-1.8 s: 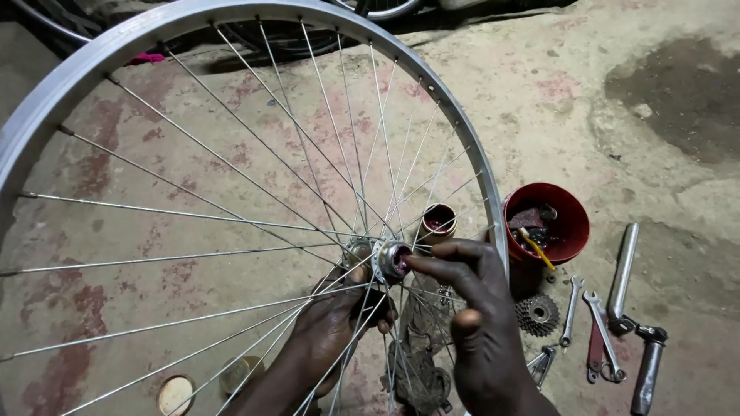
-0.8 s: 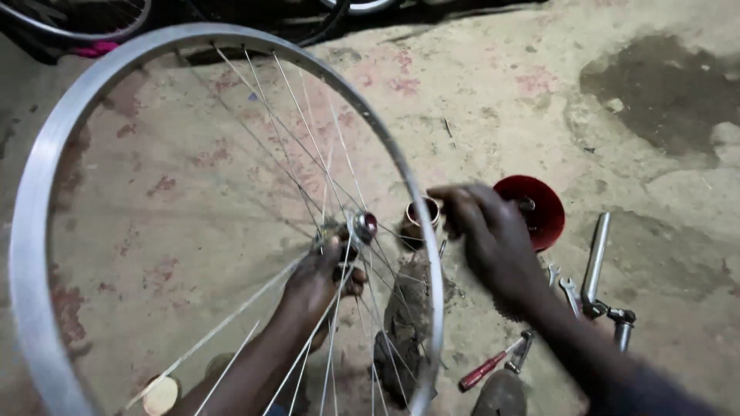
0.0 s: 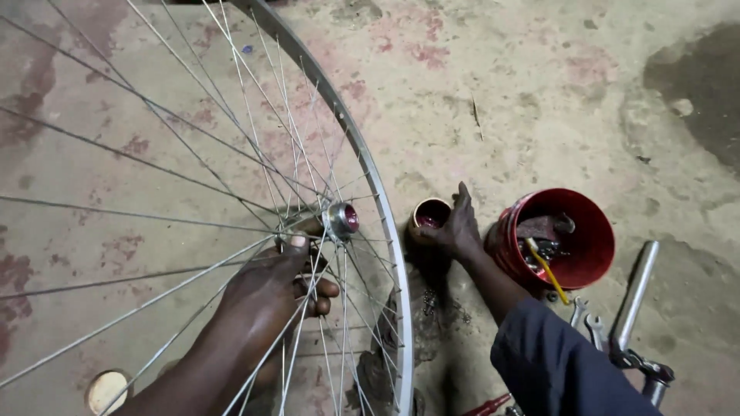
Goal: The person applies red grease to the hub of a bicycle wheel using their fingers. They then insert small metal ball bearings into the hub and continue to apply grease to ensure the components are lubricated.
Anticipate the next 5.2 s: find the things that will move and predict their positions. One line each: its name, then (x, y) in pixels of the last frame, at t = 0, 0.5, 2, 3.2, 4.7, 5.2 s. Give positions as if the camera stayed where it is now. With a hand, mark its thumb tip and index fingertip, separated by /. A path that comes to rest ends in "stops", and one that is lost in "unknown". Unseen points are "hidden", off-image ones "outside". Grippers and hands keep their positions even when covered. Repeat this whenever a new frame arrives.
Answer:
silver spoked bicycle wheel: (312, 225) (305, 231) (308, 239) (314, 246) (345, 286) (356, 320)
small open can of red grease: (430, 221) (406, 243) (403, 246) (401, 247) (395, 282) (395, 282)
left hand: (300, 242)/(323, 239) (288, 244)/(315, 235) (288, 250)/(314, 256) (294, 253)/(310, 288) (322, 315)/(323, 276) (329, 344)/(353, 313)
right hand: (418, 231)/(464, 185) (406, 265)/(404, 226) (408, 271)/(412, 234) (422, 249)/(427, 241) (432, 403)/(449, 345) (405, 409)/(414, 345)

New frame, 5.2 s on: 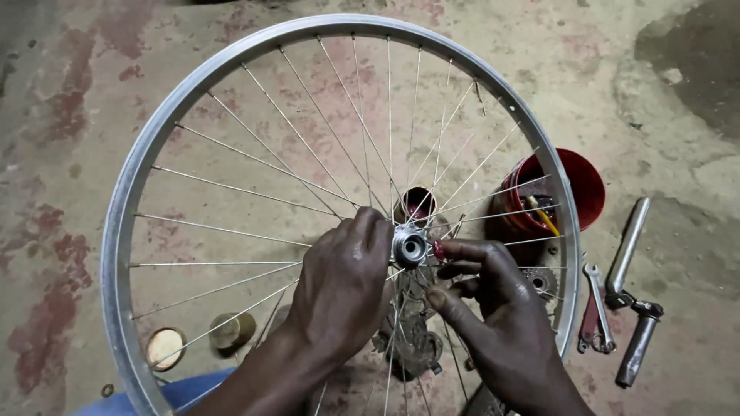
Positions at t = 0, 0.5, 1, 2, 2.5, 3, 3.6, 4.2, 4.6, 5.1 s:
silver spoked bicycle wheel: (387, 240) (393, 242) (395, 240) (433, 245) (438, 261) (439, 252) (400, 219) stops
left hand: (365, 262)/(385, 234) (372, 260)/(396, 236) (373, 259)/(395, 239) (413, 268)/(401, 240) (387, 301)/(380, 269) (407, 299)/(392, 296) (408, 273)/(382, 275) (404, 274)/(382, 275) (400, 273)/(382, 274) (398, 272)/(386, 276)
right hand: (431, 300)/(436, 254) (421, 291)/(420, 259) (416, 299)/(415, 264) (495, 247)/(505, 243) (530, 237)/(502, 220) (510, 215)/(512, 179) (429, 286)/(425, 224) (411, 299)/(418, 232) (408, 308)/(423, 249) (412, 291)/(426, 231)

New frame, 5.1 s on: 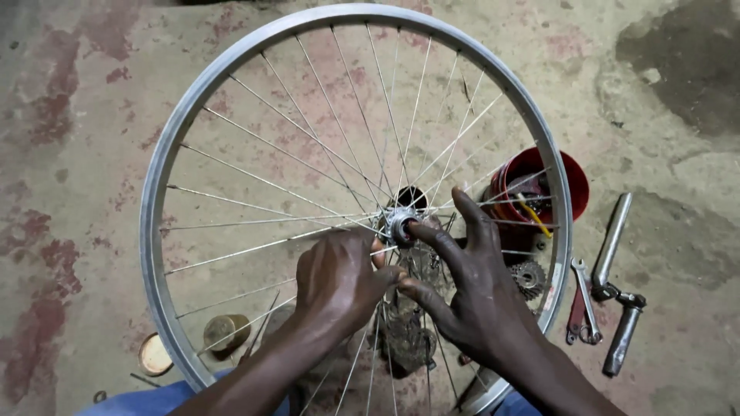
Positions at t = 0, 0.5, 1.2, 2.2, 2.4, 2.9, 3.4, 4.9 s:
silver spoked bicycle wheel: (387, 223) (387, 223) (393, 221) (391, 219) (392, 222) (417, 213) (395, 224) (291, 159)
left hand: (388, 269)/(376, 273) (389, 267)/(376, 268) (398, 273)/(381, 273) (394, 271)/(377, 268) (391, 269)/(365, 268) (363, 213)/(335, 186) (402, 253)/(375, 269) (286, 197)/(266, 184)
right hand: (402, 287)/(413, 228) (402, 281)/(411, 247) (423, 271)/(414, 225) (404, 278)/(412, 236) (414, 277)/(446, 199) (434, 250)/(460, 226) (403, 310)/(420, 265) (402, 216)/(405, 200)

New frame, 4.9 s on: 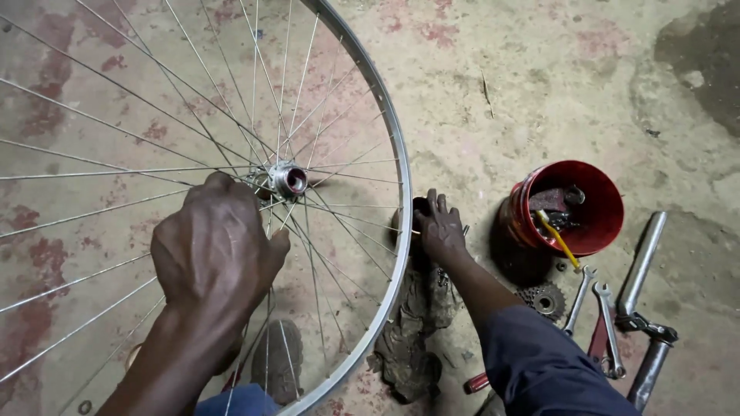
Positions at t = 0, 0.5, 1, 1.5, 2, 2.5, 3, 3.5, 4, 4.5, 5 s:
silver spoked bicycle wheel: (272, 183) (254, 177) (340, 223) (378, 275) (370, 274) (370, 277) (368, 272) (372, 275) (372, 271) (373, 271) (378, 272)
left hand: (265, 229)/(240, 213) (245, 218)/(224, 203) (317, 237)/(318, 247) (371, 301)/(346, 306) (358, 306)/(339, 295) (365, 307)/(339, 298) (349, 301)/(336, 287) (371, 312)/(343, 289) (358, 307)/(341, 287) (368, 307)/(346, 285) (389, 317)/(348, 289)
right hand: (415, 232)/(419, 215) (419, 233)/(435, 208) (493, 260)/(483, 197) (433, 360)/(427, 276) (425, 364)/(422, 281) (427, 351)/(416, 288) (415, 348)/(431, 282) (415, 349)/(429, 277) (423, 342)/(434, 278) (418, 350)/(425, 271) (408, 349)/(418, 285)

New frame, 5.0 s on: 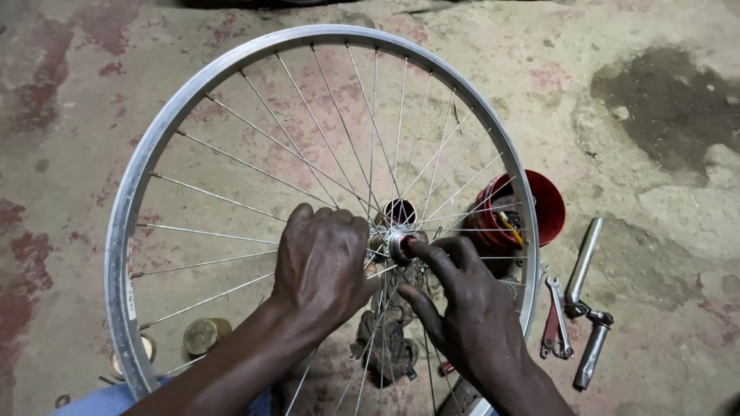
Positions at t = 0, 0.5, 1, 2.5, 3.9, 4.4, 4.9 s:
silver spoked bicycle wheel: (377, 240) (379, 244) (376, 238) (377, 236) (378, 239) (375, 231) (357, 212)
left hand: (384, 275)/(354, 252) (383, 275)/(356, 252) (362, 260)/(351, 244) (364, 251)/(354, 247) (361, 258)/(355, 250) (405, 256)/(340, 242) (347, 234)/(324, 229)
right hand: (403, 291)/(411, 244) (395, 287)/(409, 261) (520, 231)/(556, 173) (401, 286)/(410, 229) (398, 287)/(407, 255) (468, 353)/(473, 295) (499, 299)/(495, 241)

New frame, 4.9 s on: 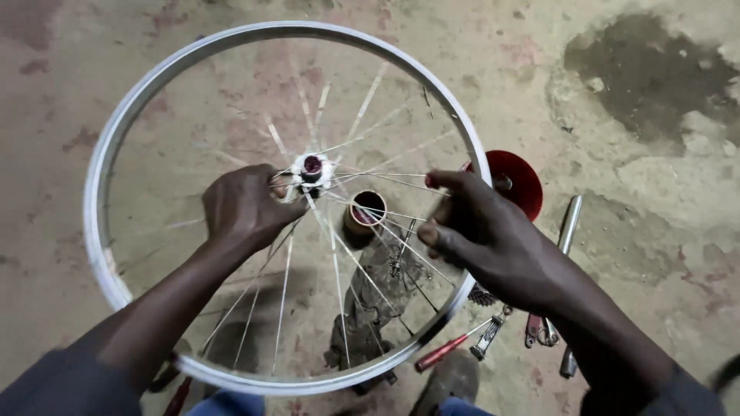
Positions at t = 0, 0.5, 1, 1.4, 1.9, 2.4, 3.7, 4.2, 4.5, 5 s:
silver spoked bicycle wheel: (305, 185) (267, 216) (214, 218) (216, 220) (208, 234) (212, 230) (269, 207) (237, 239) (262, 252) (248, 243)
red plastic bucket with parts and brush: (505, 187) (505, 187) (505, 187) (505, 187) (505, 187) (498, 178) (626, 257) stops
left hand: (298, 206)/(274, 204) (262, 250)/(237, 256) (222, 248)/(198, 270) (222, 244)/(207, 273) (216, 257)/(208, 287) (222, 250)/(208, 277) (285, 235)/(256, 251) (249, 277)/(219, 289) (272, 283)/(257, 298) (257, 275)/(240, 290)
right hand: (424, 233)/(425, 187) (421, 220)/(435, 182) (412, 279)/(427, 244) (509, 269)/(531, 256) (602, 247)/(554, 242) (533, 206)/(550, 215) (553, 327)/(574, 306) (466, 244)/(459, 238) (452, 232)/(451, 217) (467, 236)/(471, 218)

